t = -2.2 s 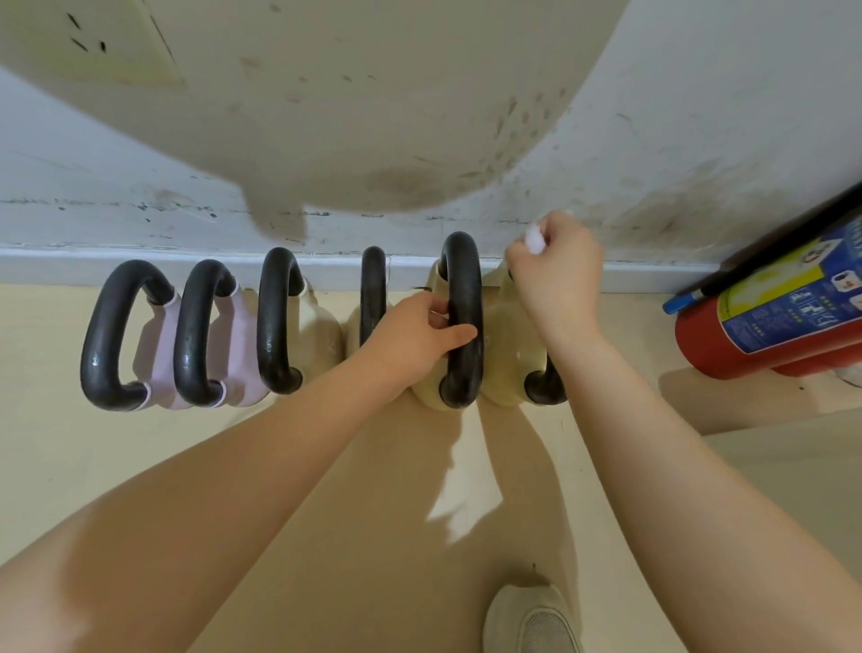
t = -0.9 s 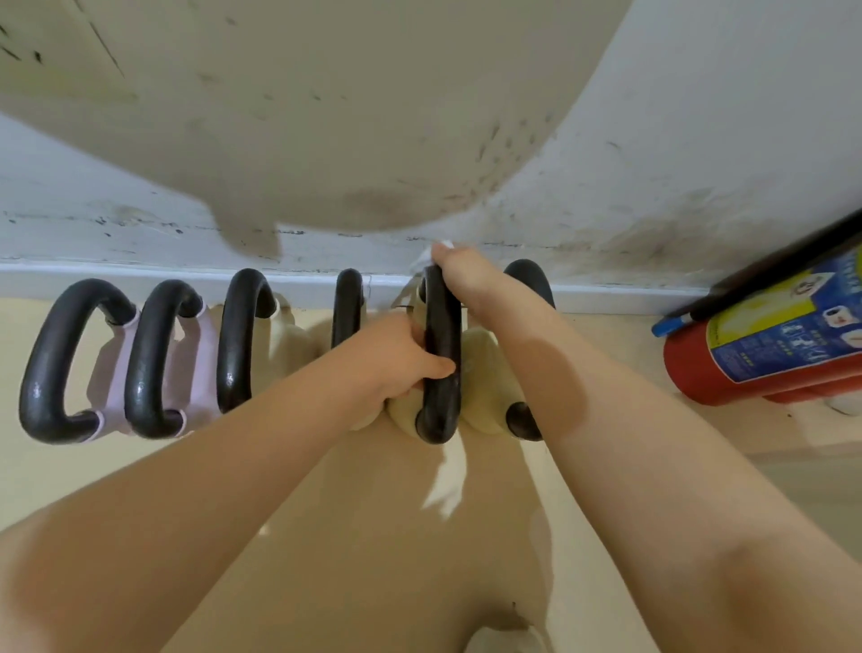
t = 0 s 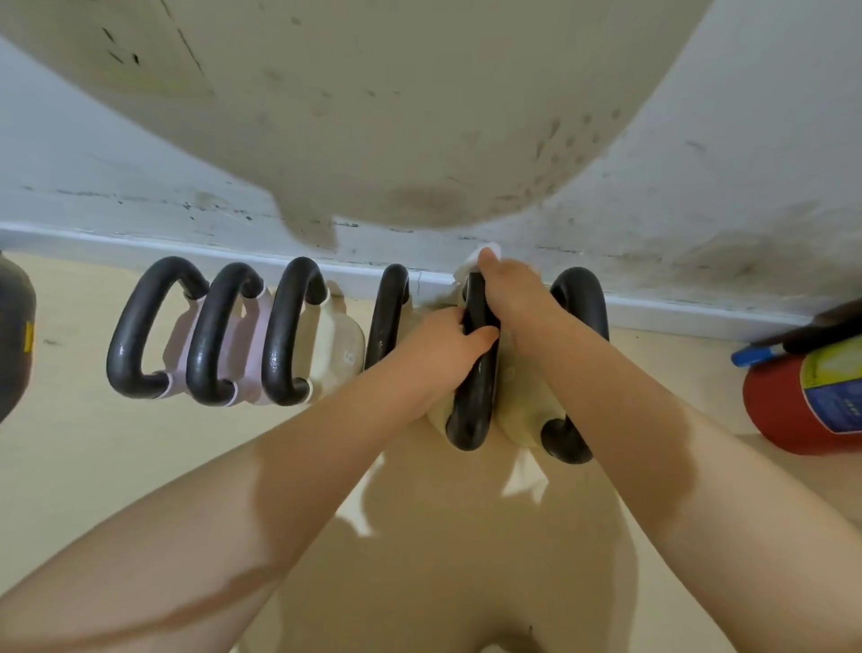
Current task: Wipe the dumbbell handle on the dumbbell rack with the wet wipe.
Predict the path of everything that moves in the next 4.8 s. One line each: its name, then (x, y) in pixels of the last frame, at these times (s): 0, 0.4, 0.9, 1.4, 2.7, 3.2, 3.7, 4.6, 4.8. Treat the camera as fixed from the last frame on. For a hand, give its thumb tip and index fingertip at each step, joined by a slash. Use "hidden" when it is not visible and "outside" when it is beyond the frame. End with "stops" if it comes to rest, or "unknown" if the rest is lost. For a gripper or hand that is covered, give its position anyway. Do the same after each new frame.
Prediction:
white wet wipe: (481, 257) (463, 281) (460, 295) (463, 309) (464, 289) (468, 292) (476, 283) (479, 341) (480, 351)
left hand: (500, 325)/(501, 334) (496, 325)/(487, 341) (498, 328)/(484, 346) (494, 325)/(460, 311) (495, 324)/(487, 348) (502, 328)/(493, 356) (487, 400)/(481, 396) (481, 403)/(475, 388) (470, 408)/(470, 393)
right hand: (483, 252)/(479, 282) (480, 256)/(470, 275) (443, 267)/(463, 306) (460, 269)/(453, 273) (474, 255)/(471, 282) (470, 279)/(476, 297) (473, 302)/(486, 264) (463, 327)/(501, 296) (446, 343)/(463, 343)

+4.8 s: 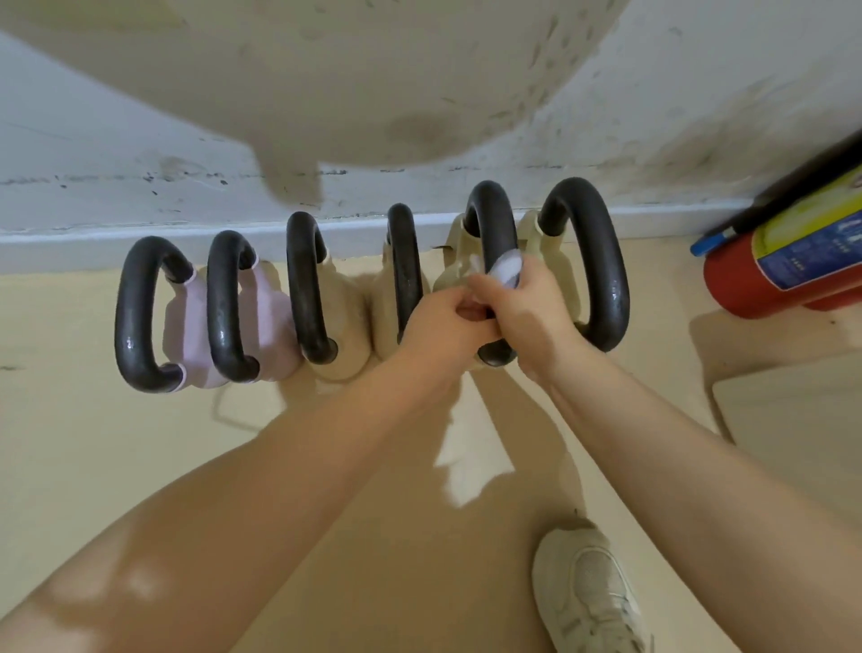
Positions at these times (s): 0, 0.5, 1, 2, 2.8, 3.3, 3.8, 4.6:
white wet wipe: (505, 268) (506, 344) (499, 360) hidden (586, 237) (586, 265) (586, 295) (663, 230)
left hand: (511, 319)/(503, 309) (479, 328)/(479, 290) (469, 334)/(500, 325) (459, 270)/(481, 286) (494, 291)/(513, 279) (511, 305)/(491, 270) (553, 279)/(536, 238) (618, 220)/(640, 219)
right hand: (473, 267)/(486, 265) (477, 334)/(503, 314) (476, 344)/(508, 306) (499, 327)/(513, 317) (657, 201)/(619, 193) (518, 292)/(481, 302) (597, 283)/(576, 281) (698, 192)/(674, 203)

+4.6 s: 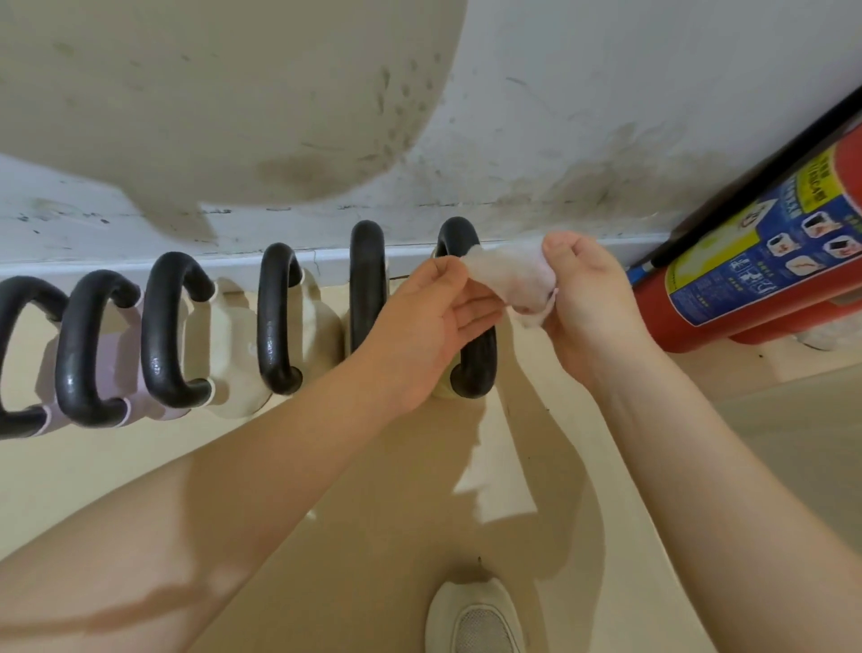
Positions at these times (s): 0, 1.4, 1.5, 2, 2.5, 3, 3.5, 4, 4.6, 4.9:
white wet wipe: (513, 275) (458, 253) (465, 256) (481, 233) (438, 241) (453, 238) (455, 242) (465, 280) (487, 360) (475, 377)
left hand: (463, 265)/(486, 264) (499, 302)/(486, 288) (496, 301)/(483, 292) (497, 299)/(475, 279) (491, 297)/(472, 284) (491, 294)/(470, 281) (489, 299)/(473, 284) (486, 301)/(480, 303) (482, 358)/(482, 320) (457, 348)/(485, 332)
right hand: (549, 237)/(527, 247) (457, 232)/(460, 255) (457, 233)/(462, 256) (464, 221)/(445, 249) (424, 231)/(440, 254) (458, 216)/(443, 245) (452, 209)/(440, 247) (447, 261)/(440, 290) (473, 355)/(465, 375) (475, 357)/(461, 359)

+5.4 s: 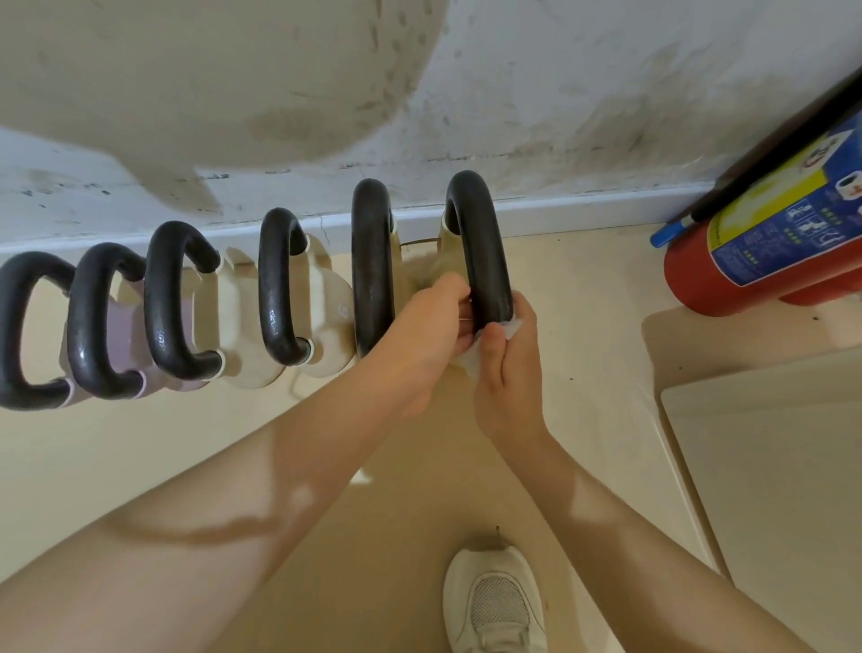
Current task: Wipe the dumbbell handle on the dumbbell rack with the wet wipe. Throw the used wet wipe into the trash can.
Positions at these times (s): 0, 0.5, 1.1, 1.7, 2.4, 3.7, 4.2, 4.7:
white wet wipe: (490, 338) (478, 261) hidden hidden (477, 270) (497, 362) (443, 318) (483, 318)
left hand: (469, 291)/(503, 294) (450, 250)/(486, 275) (411, 226)/(446, 241) (408, 207)/(462, 224) (474, 287)/(479, 263) (447, 242)/(502, 286) (424, 252)/(453, 272) (464, 305)/(496, 318)
right hand: (489, 315)/(481, 281) (457, 261)/(457, 200) (442, 316)/(478, 328) (477, 363)/(484, 341) (478, 222)/(461, 243) (446, 340)/(477, 305) (440, 298)/(443, 257) (472, 292)/(495, 251)

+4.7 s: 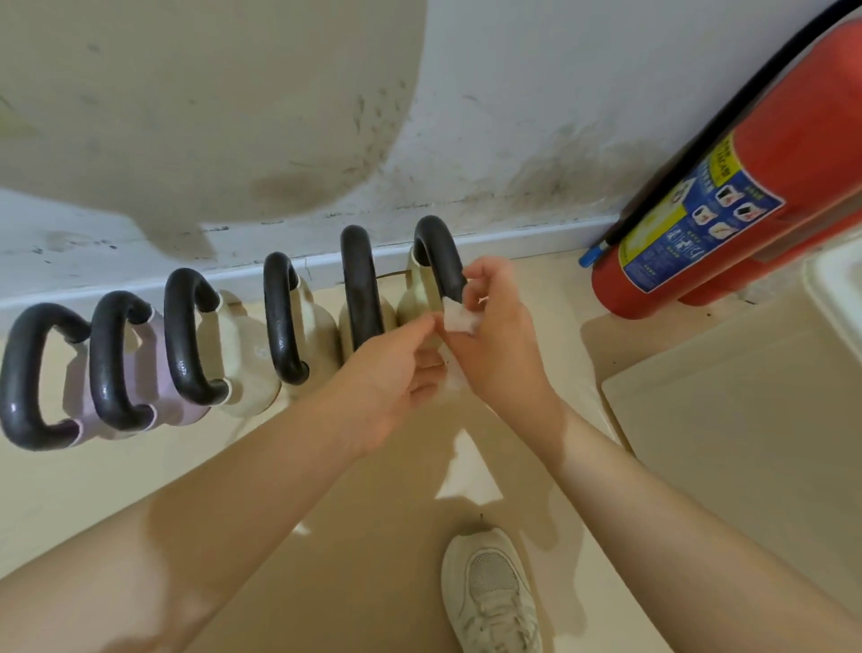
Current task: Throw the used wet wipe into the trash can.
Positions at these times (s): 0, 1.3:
white wet wipe: (458, 323) outside
left hand: (443, 314)/(466, 323) outside
right hand: (448, 305)/(462, 274) outside

